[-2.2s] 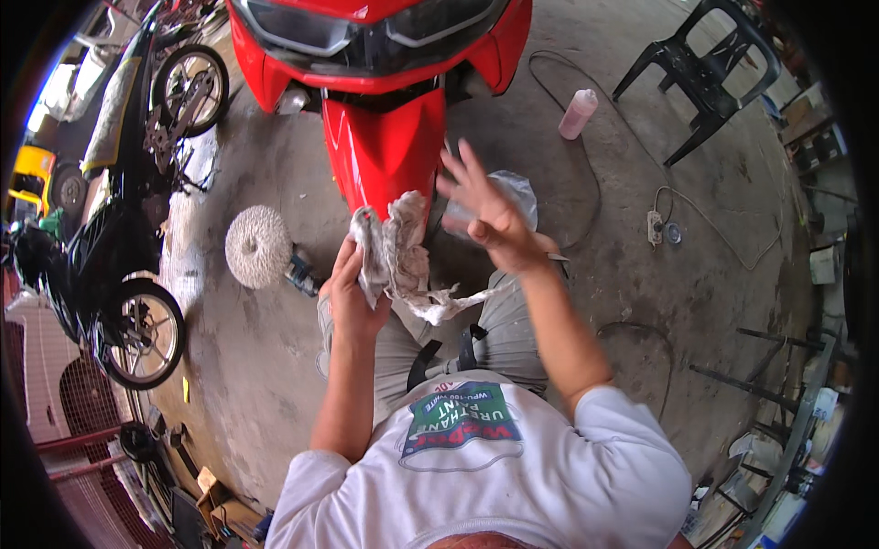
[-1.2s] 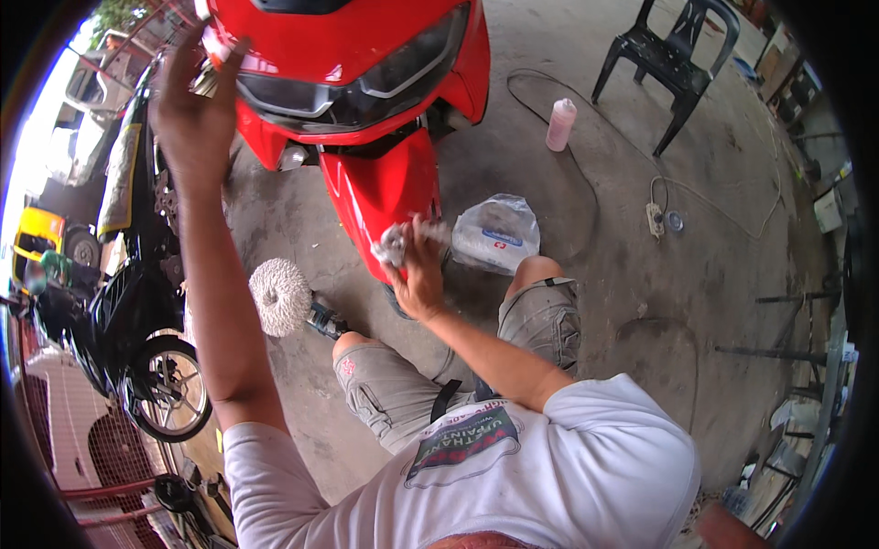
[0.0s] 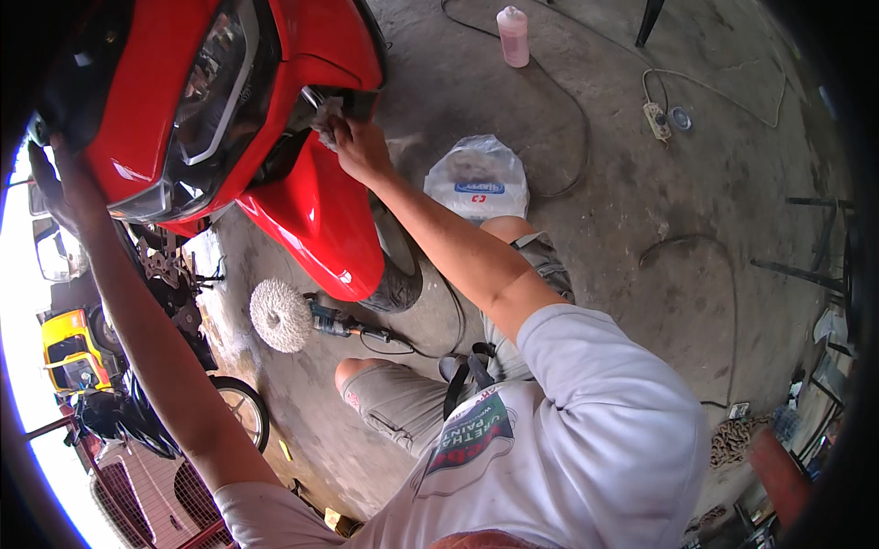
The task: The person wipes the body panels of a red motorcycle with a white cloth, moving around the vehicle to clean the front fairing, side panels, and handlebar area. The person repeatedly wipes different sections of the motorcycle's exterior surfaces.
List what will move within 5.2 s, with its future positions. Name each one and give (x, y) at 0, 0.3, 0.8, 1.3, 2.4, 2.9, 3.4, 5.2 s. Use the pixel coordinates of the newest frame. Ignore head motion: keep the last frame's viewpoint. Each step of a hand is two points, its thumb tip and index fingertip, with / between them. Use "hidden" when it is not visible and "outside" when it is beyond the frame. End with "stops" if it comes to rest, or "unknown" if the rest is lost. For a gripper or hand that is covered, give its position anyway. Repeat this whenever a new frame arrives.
white cloth: (327, 121) (419, 183) (353, 114) (312, 126) (327, 164) (68, 204) hidden (144, 380)
pink squeeze bottle: (514, 37) (514, 37) (514, 37) (514, 37) (514, 37) (514, 37) (514, 37) (251, 263)
right hand: (338, 124)/(334, 129) (405, 160)/(403, 162) (371, 66)/(353, 82) (327, 71)/(315, 83) (342, 93)/(283, 109) (395, 193)/(386, 121) (518, 68)/(558, 52) (153, 398)/(61, 322)

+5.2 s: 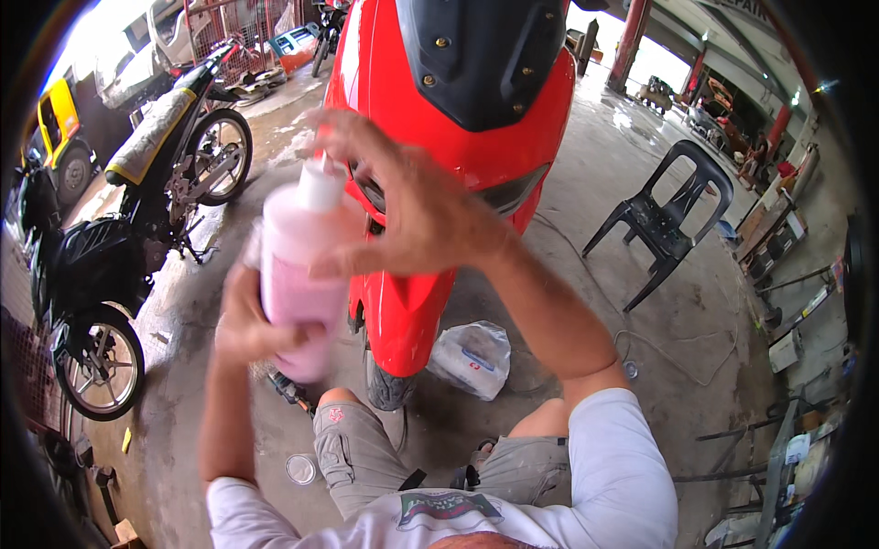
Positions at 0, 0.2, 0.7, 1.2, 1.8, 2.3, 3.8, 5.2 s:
white cloth: (253, 247) (247, 196) (247, 104) (254, 51) (294, 308) (315, 371) (386, 313) (360, 316)
pink squeeze bottle: (305, 274) (272, 133) (292, 21) (275, 75) (319, 315) (333, 363) (316, 348) (316, 348)
left hand: (320, 329)/(301, 224) (233, 162)/(252, 79) (263, 22)/outside (268, 84)/(245, 42) (317, 318)/(288, 304) (333, 375)/(311, 364) (343, 324)/(355, 314) (353, 324)/(354, 314)
right hand: (335, 271)/(332, 124) (377, 160)/(424, 46) (394, 160)/(438, 86) (407, 153)/(446, 83) (432, 146)/(468, 75) (437, 148)/(471, 78) (394, 323)/(396, 303) (373, 339)/(383, 307)

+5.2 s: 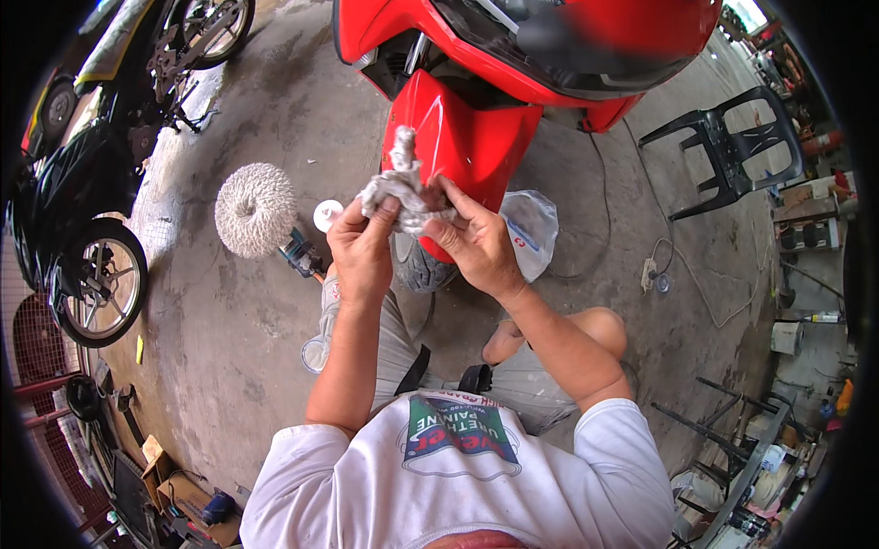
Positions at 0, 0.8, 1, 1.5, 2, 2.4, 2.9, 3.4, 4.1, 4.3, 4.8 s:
white cloth: (402, 192) (442, 178) (448, 206) (416, 195) hidden hidden hidden outside hidden outside hidden
left hand: (393, 204)/(394, 189) (432, 203)/(428, 181) (437, 215)/(442, 198) (394, 221)/(393, 161) unknown
right hand: (422, 228)/(434, 180) (457, 193)/(458, 159) (467, 177)/(448, 181) (419, 179)/(426, 175) unknown

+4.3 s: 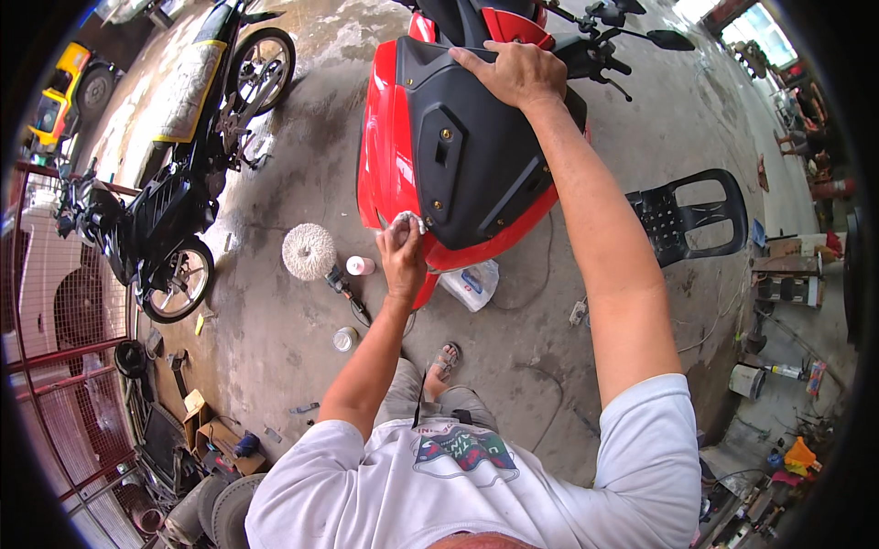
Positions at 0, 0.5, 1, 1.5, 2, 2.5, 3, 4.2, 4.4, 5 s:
white cloth: (407, 222) (397, 94) (391, 88) (386, 82) (381, 112) (377, 158) (366, 213) (378, 56) (389, 143) (388, 50)
left hand: (408, 220)/(413, 196) (399, 111)/(405, 95) (390, 61)/(389, 65) (386, 106)/(381, 86) (382, 133)/(380, 118) (381, 165)/(382, 149) (377, 207)/(377, 197) (389, 73)/(392, 62) (390, 150)/(392, 122) (384, 68)/(389, 51)
right hand: (452, 60)/(492, 50) (457, 67)/(500, 64) (451, 66)/(494, 62) (470, 52)/(507, 71) (495, 39)/(513, 59) (521, 48)/(535, 70) (546, 51)/(551, 77) (499, 56)/(519, 75) (504, 64)/(526, 84) (479, 54)/(505, 76)

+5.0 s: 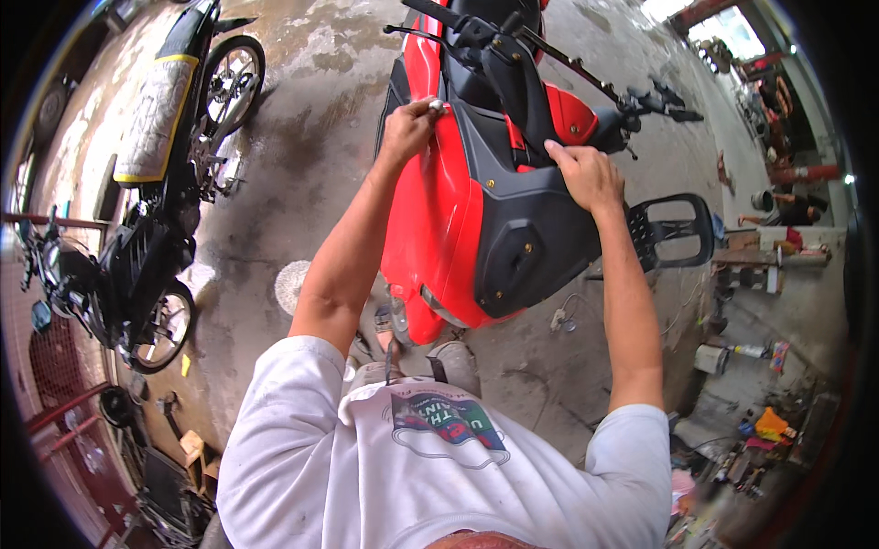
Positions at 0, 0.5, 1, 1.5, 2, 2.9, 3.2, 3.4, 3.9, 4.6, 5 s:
white cloth: (435, 106) (427, 139) (447, 174) (407, 134) (414, 214) (389, 264) (392, 231) (396, 268) (429, 229) (410, 268) (423, 240)
left hand: (430, 126)/(436, 107) (434, 154)/(440, 135) (447, 175)/(455, 157) (413, 129)/(415, 135) (423, 209)/(422, 191) (396, 254)/(398, 247) (401, 237)/(401, 229) (402, 266)/(393, 261) (436, 239)/(429, 225) (419, 266)/(413, 251) (431, 256)/(432, 232)
right hand: (549, 146)/(560, 162) (535, 141)/(550, 159) (542, 145)/(552, 162) (553, 150)/(564, 163) (576, 164)/(579, 175) (604, 132)/(595, 152) (603, 114)/(592, 134) (599, 112)/(589, 132) (594, 111)/(588, 132) (573, 123)/(576, 133) (557, 133)/(567, 144)

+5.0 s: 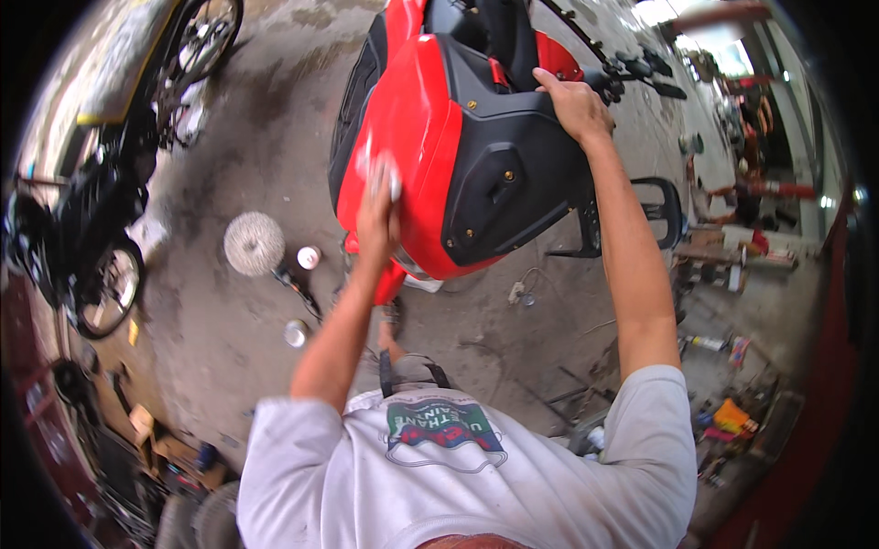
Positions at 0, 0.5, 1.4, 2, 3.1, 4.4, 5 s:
white cloth: (383, 174) (389, 213) (435, 108) (423, 224) (411, 94) (402, 91) (387, 93)
left hand: (391, 192)/(394, 165) (391, 215)/(403, 191) (434, 146)/(441, 118) (423, 222)/(428, 211) (404, 133)/(408, 118) (404, 118)/(404, 119) (380, 91)/(374, 94)
right hand: (538, 70)/(546, 87) (532, 72)/(552, 88) (519, 60)/(542, 74) (517, 60)/(536, 67) (529, 49)/(554, 55) (532, 53)/(549, 65) (530, 64)/(543, 79)

